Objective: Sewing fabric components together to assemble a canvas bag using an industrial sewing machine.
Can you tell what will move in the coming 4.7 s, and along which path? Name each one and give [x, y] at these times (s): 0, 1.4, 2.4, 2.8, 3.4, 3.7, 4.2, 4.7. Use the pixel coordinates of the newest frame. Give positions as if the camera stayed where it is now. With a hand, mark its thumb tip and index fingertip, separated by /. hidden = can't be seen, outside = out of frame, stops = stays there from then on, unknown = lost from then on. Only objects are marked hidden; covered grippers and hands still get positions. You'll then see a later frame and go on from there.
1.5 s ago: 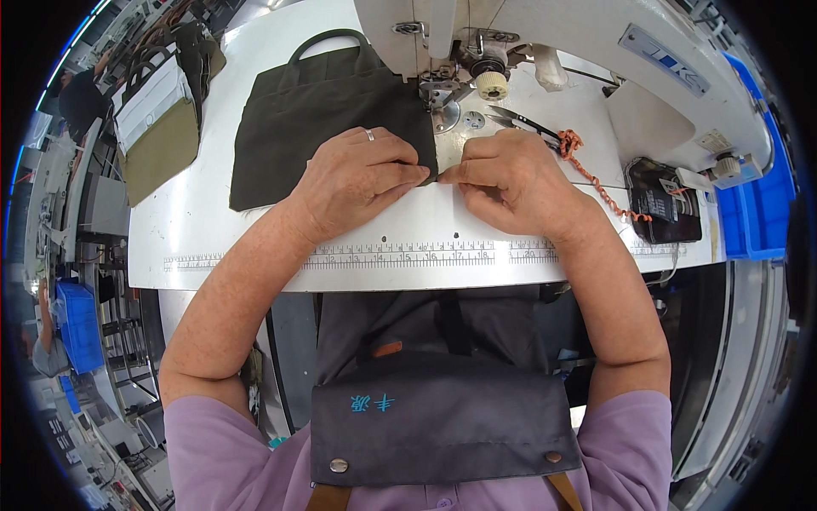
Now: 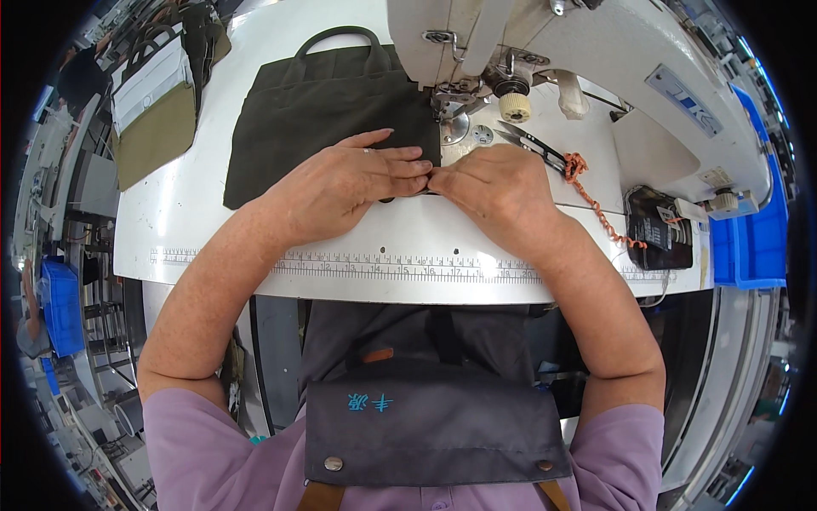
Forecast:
dark olive canvas bag with handles: [329, 125] [308, 130] [328, 211] [339, 216] [341, 210] [347, 227] stops
left hand: [374, 187]/[425, 182] [397, 157]/[430, 129] [417, 174]/[433, 131] [431, 172]/[435, 128] [437, 178]/[439, 129] [421, 331]/[443, 258] [396, 316]/[410, 305] [395, 321]/[416, 306]
right hand: [447, 192]/[445, 183] [454, 158]/[451, 131] [455, 155]/[454, 134] [463, 156]/[460, 140] [465, 315]/[465, 299] [429, 329]/[425, 301] [408, 320]/[411, 335] [413, 322]/[415, 335]

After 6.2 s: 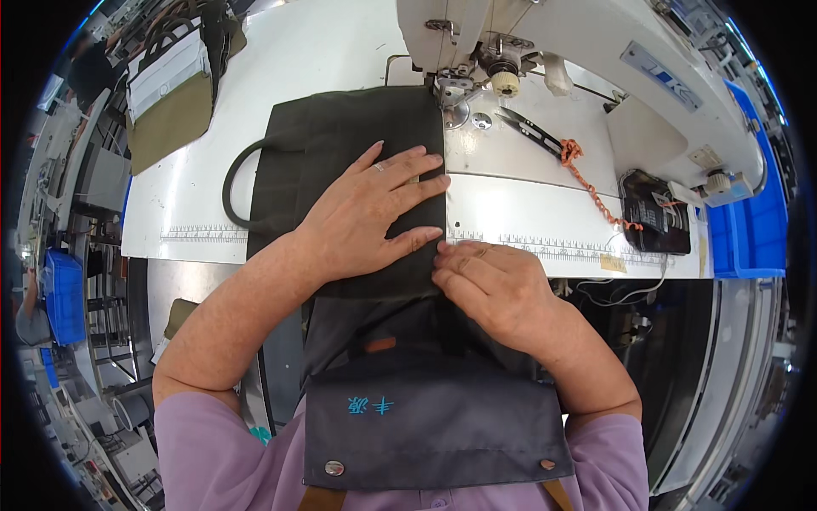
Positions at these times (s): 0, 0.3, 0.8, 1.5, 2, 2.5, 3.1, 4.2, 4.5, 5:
dark olive canvas bag with handles: [347, 192] [346, 158] [351, 103] [354, 91] [357, 86] [359, 74] [350, 81] [332, 90] [323, 152] [333, 187]
left hand: [425, 233]/[445, 180] [426, 188]/[442, 146] [423, 116]/[427, 97] [406, 156]/[427, 142] [387, 149]/[429, 142] [389, 111]/[427, 108] [396, 121]/[425, 111] [382, 123]/[426, 112] [412, 160]/[431, 121] [422, 169]/[436, 130]
right hand: [454, 285]/[451, 275] [454, 241]/[451, 229] [448, 169]/[451, 161] [442, 148]/[444, 140] [457, 150]/[452, 146] [464, 133]/[453, 122] stops

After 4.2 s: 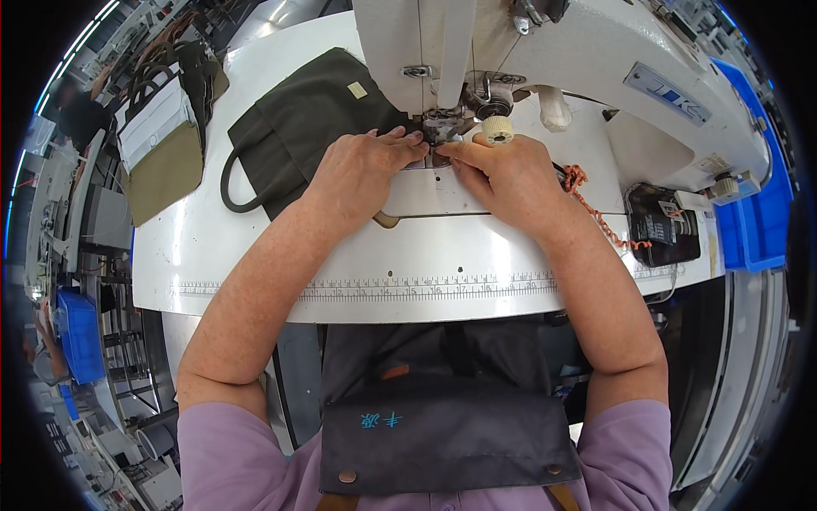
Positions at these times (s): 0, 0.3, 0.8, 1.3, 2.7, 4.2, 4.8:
dark olive canvas bag with handles: [319, 134] [319, 201] [333, 235] [345, 243] [342, 225] [343, 224] [339, 201]
left hand: [376, 162]/[419, 145] [410, 201]/[426, 155] [421, 207]/[431, 164] [435, 203]/[434, 159] [407, 270]/[430, 216] [413, 259]/[433, 205] [402, 230]/[428, 182]
right hand: [457, 164]/[449, 154] [456, 165]/[449, 154] [456, 168]/[445, 154] [462, 165]/[455, 153] [456, 171]/[452, 163] [462, 210]/[467, 206] [460, 199]/[455, 187]

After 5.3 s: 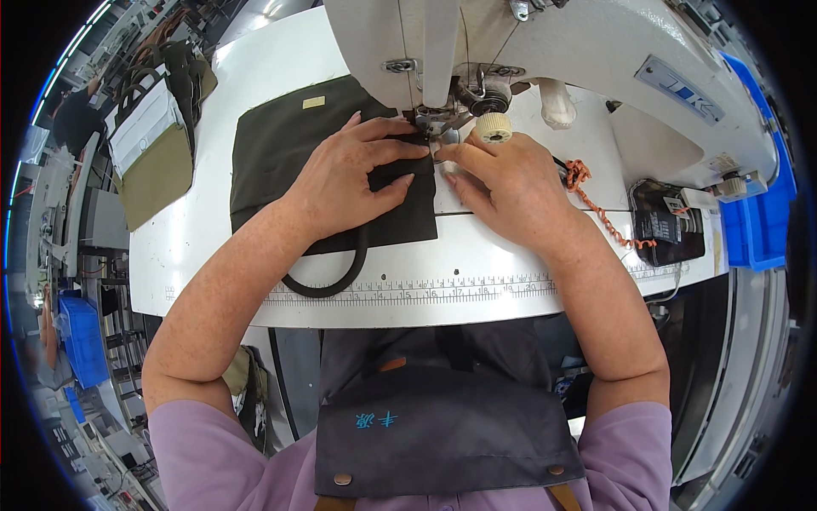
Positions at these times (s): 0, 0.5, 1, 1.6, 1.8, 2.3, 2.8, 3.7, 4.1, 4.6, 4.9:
dark olive canvas bag with handles: [332, 164] [331, 160] [330, 165] [329, 157] [327, 141] [326, 132] [303, 250] [218, 417] [284, 393] [312, 353] [308, 345]
left hand: [398, 178]/[420, 149] [390, 189]/[413, 169] [417, 209]/[419, 178] [414, 194]/[416, 164] [413, 170]/[413, 144] [405, 150]/[405, 132] [362, 360]/[369, 283] [115, 402]/[143, 396] [151, 371]/[178, 368] [177, 331]/[200, 336] [180, 328]/[204, 332]
right hand: [454, 178]/[448, 158] [450, 199]/[450, 191] [459, 196]/[455, 183] [452, 194]/[442, 169] [447, 186]/[444, 159] [454, 170]/[450, 153] [457, 159]/[450, 146] [455, 180]/[449, 164] [473, 207]/[418, 194] [446, 231]/[451, 234] [435, 235]/[442, 236]

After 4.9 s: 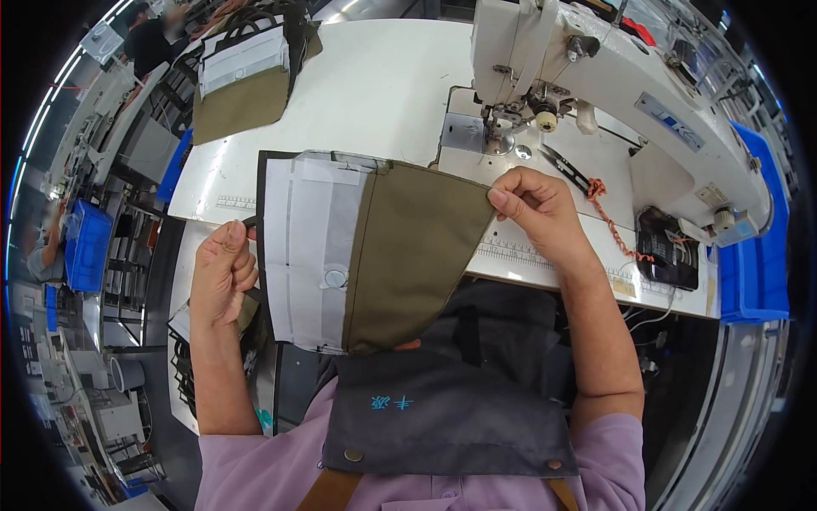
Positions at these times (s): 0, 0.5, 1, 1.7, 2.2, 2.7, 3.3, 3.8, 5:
dark olive canvas bag with handles: [368, 249] [366, 246] [309, 222] [142, 197] [166, 262] [155, 296] [214, 310] [208, 280] [208, 280]
dark olive canvas bag with handles: [243, 83] [243, 83] [243, 83] [243, 83] [243, 83] [243, 83] [243, 83] [243, 83] [268, 71]
left hand: [234, 220]/[252, 235] [237, 221]/[255, 237] [184, 225]/[200, 219] [89, 200]/[88, 178] [84, 270]/[89, 260] [129, 295]/[132, 299] [198, 340]/[194, 346] [183, 244]/[181, 243] [198, 46]/[206, 53]
right hand: [488, 196]/[491, 203] [490, 197]/[490, 202] [504, 190]/[503, 197] [507, 194]/[506, 202] [529, 186]/[527, 195] [532, 185]/[529, 192] [535, 185]/[535, 191] [514, 201]/[516, 208] [495, 211]/[500, 208]

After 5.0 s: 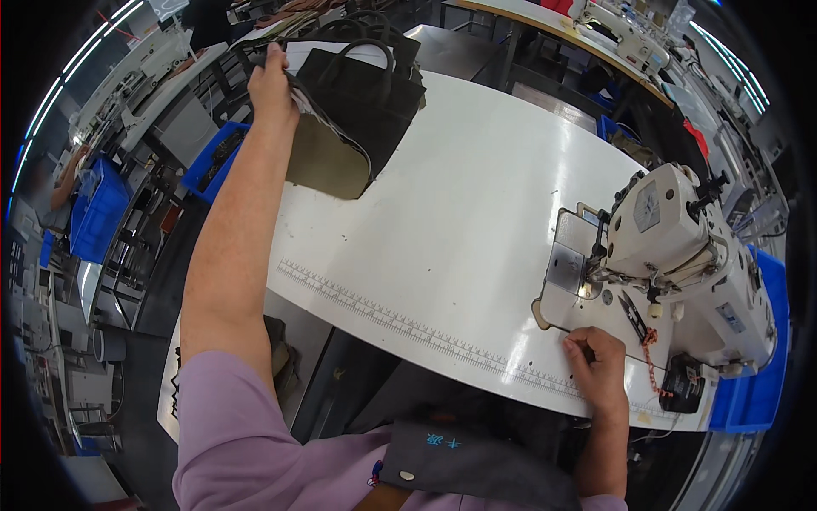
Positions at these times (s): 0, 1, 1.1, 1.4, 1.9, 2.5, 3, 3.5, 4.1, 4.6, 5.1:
dark olive canvas bag with handles: [357, 109] [482, 324] [477, 328] [478, 327] [485, 315] [484, 321] [489, 324] [490, 328] [497, 309] [501, 288] [504, 284]
black thread snips with orange cord: [633, 316] [633, 316] [633, 316] [633, 316] [626, 301] [610, 307] [585, 334] [570, 342] [576, 331] [574, 318] [575, 316]
left hand: [282, 47]/[289, 60] [509, 216]/[520, 200] [511, 216]/[523, 197] [542, 324]/[540, 307] [551, 306]/[538, 297] [552, 308]/[540, 305] [550, 310]/[541, 304] [543, 342]/[555, 310] [551, 319]/[564, 286] [560, 301]/[568, 270] [560, 299]/[569, 266]
right hand: [566, 343]/[571, 342] [568, 339]/[571, 336] [572, 340]/[574, 337] [584, 341]/[587, 338] [620, 304]/[630, 289] [617, 307]/[619, 301] [573, 335]/[574, 313] [567, 338]/[569, 316] [571, 324]/[573, 297] [570, 316]/[578, 278] [571, 313]/[578, 280]

